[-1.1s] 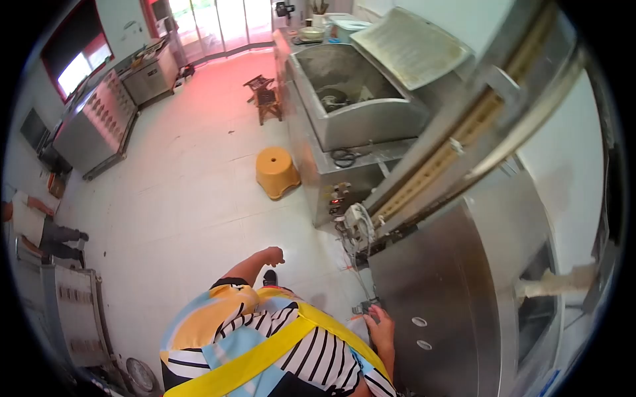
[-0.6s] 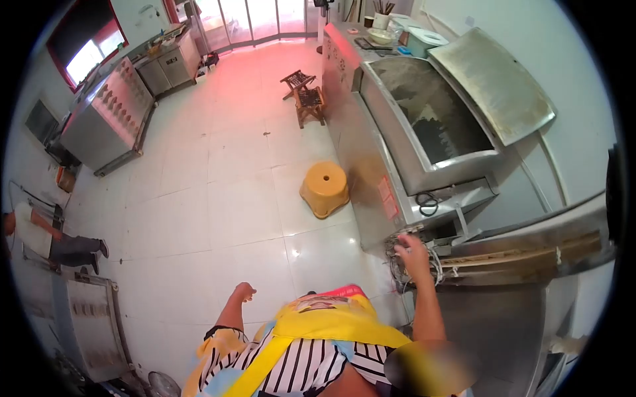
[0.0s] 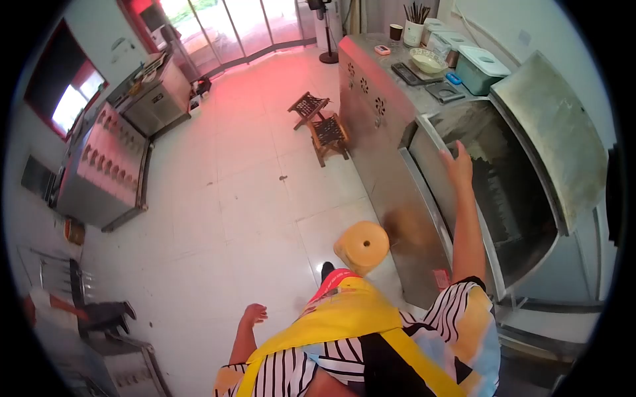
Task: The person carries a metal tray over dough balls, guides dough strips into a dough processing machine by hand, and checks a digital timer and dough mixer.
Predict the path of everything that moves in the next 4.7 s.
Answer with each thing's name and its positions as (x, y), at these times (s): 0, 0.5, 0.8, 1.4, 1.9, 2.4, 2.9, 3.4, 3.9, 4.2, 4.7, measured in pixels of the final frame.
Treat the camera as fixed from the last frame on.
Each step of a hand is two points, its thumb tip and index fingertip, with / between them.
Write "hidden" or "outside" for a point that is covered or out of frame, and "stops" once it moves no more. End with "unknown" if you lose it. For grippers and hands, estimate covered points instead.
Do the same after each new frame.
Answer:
left hand: (265, 308)/(264, 306) (262, 208)/(266, 207) (305, 113)/(305, 114) (315, 118)/(313, 120) (315, 118)/(314, 119) (312, 118)/(312, 119) (308, 126)/(307, 126) (383, 90)/(386, 89) (425, 100)/(427, 98) stops
right hand: (443, 151)/(457, 140) (445, 125)/(452, 125) (452, 133)/(458, 141) (457, 135)/(458, 148) (456, 134)/(457, 147) (454, 130)/(455, 142) (451, 137)/(453, 148) (485, 197)/(489, 206) stops

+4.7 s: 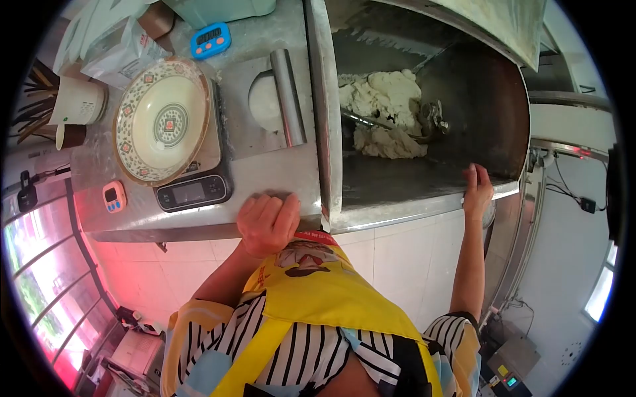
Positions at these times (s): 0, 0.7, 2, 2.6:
left hand: (290, 202)/(292, 198) (291, 204)/(292, 199) (292, 203)/(293, 199) (336, 231)/(336, 229)

